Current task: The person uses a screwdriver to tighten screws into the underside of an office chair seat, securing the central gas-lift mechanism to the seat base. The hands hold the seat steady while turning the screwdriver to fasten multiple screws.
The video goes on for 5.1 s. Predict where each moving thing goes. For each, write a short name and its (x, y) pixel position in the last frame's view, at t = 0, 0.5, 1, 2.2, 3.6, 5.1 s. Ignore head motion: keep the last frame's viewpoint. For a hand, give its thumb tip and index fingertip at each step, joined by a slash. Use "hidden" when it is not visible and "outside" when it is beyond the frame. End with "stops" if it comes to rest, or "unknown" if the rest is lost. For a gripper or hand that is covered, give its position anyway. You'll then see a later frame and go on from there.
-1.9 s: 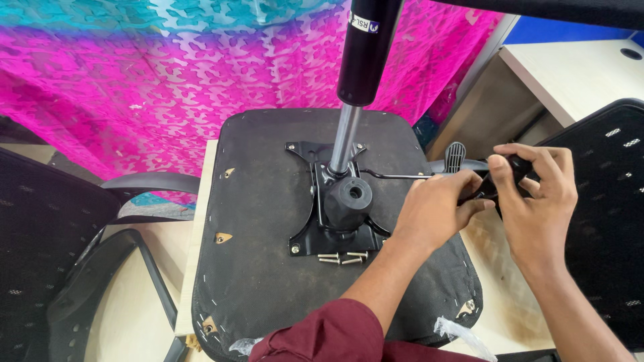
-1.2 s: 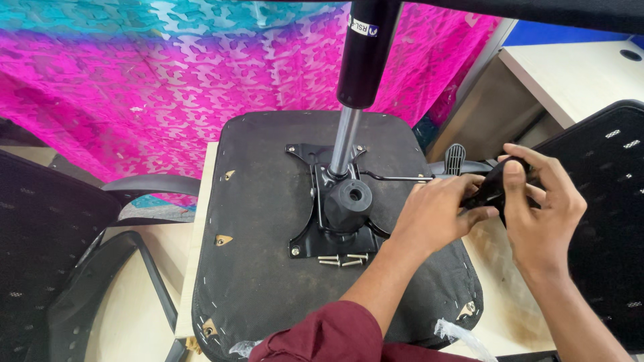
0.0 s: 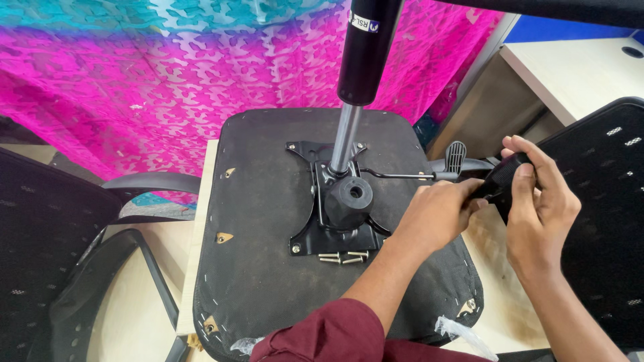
left hand: (486, 199)/(486, 185) (486, 202)/(483, 188) (482, 204)/(482, 187) (433, 261)/(419, 204) (433, 260)/(419, 203) (370, 260)/(360, 254)
right hand: (522, 163)/(513, 142) (518, 165)/(511, 142) (517, 162)/(508, 147) (502, 155)/(511, 144) (511, 156)/(517, 148) (472, 166)/(489, 157)

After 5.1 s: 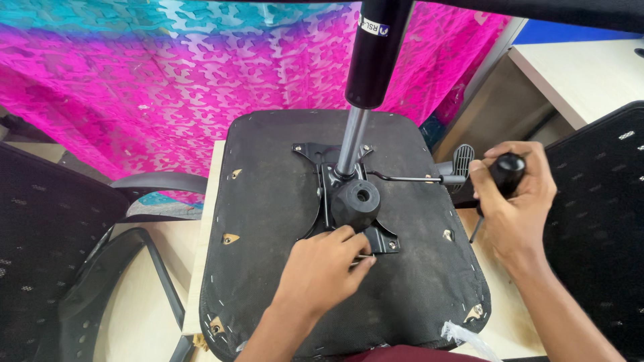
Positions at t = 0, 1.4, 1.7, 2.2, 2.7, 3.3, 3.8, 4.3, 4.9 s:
black-handled screwdriver: (496, 191) (526, 172) (503, 138) (481, 129) (476, 132) stops
silver screw: hidden (432, 159) (426, 171) hidden hidden hidden hidden hidden hidden
left hand: (373, 260)/(363, 255) (363, 256)/(359, 252) (360, 257)/(356, 252) stops
right hand: (475, 167)/(493, 158) (438, 159)/(442, 155) (436, 169)/(435, 153) (439, 171)/(429, 157) (437, 172)/(434, 164) (440, 172)/(430, 159) (437, 172)/(425, 157) (440, 171)/(435, 164) (437, 173)/(433, 161)

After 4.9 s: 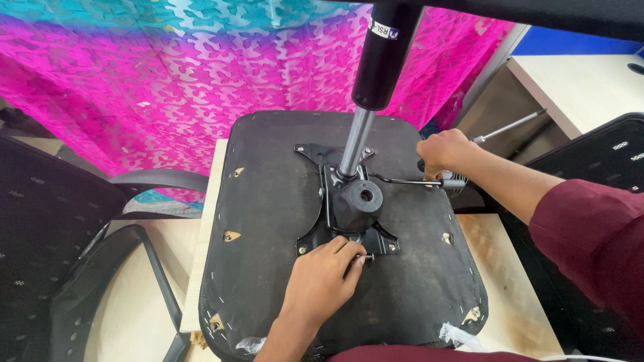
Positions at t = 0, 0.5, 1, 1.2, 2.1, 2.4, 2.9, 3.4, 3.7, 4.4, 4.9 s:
black-handled screwdriver: (479, 140) (481, 140) (481, 138) (480, 139) (482, 143) (495, 139) (465, 114) (484, 123) (480, 128) (471, 132) (471, 135)
left hand: (362, 258)/(361, 254) (362, 256)/(361, 253) (362, 256)/(359, 253) (362, 256)/(359, 253) (361, 258)/(360, 255) (362, 255)/(358, 253) (378, 229)/(338, 184) (381, 227)/(348, 179) stops
right hand: (441, 177)/(438, 166) (440, 179)/(436, 164) (442, 178)/(432, 162) (443, 175)/(424, 160) (425, 185)/(431, 165) (412, 153)/(424, 139) (474, 66)/(478, 48) (500, 85)/(515, 72) (494, 93)/(510, 77) (496, 95)/(497, 76) (489, 90)/(493, 82)

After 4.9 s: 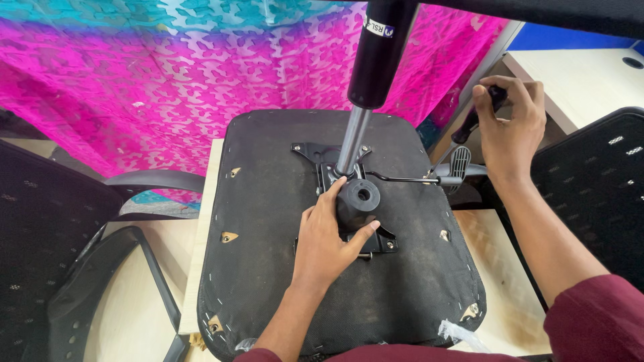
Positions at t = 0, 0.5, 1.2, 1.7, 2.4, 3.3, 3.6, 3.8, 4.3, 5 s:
right hand: (482, 86)/(485, 78) (491, 89)/(490, 71) (485, 94)/(488, 81) (495, 92)/(498, 72) (479, 92)/(483, 74) (485, 90)/(484, 75) (487, 95)/(490, 75) (487, 95)/(489, 83) (476, 92)/(486, 81) (475, 92)/(486, 84)

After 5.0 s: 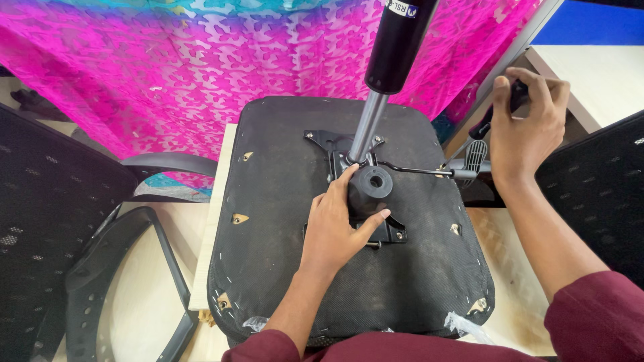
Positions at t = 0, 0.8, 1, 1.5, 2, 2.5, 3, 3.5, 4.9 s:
right hand: (500, 82)/(512, 74) (509, 79)/(519, 61) (509, 81)/(521, 61) (503, 86)/(512, 75) (505, 90)/(519, 59) (495, 81)/(509, 70) (507, 84)/(516, 59) (496, 85)/(510, 66) (497, 83)/(506, 54)

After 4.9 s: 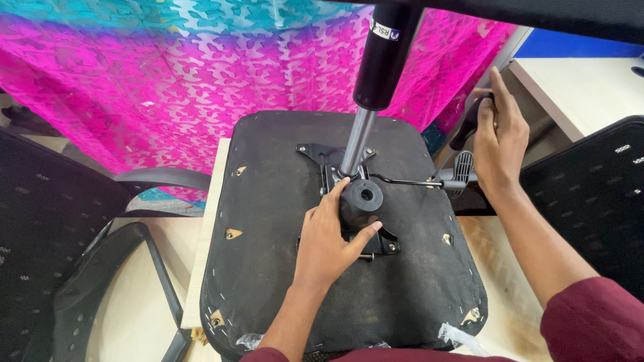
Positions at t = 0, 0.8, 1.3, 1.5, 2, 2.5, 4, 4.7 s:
right hand: (480, 98)/(488, 71) (480, 98)/(483, 88) (489, 99)/(490, 79) (480, 98)/(485, 93) (487, 101)/(490, 81) (479, 102)/(486, 85) (487, 107)/(493, 91) (485, 111)/(501, 95)

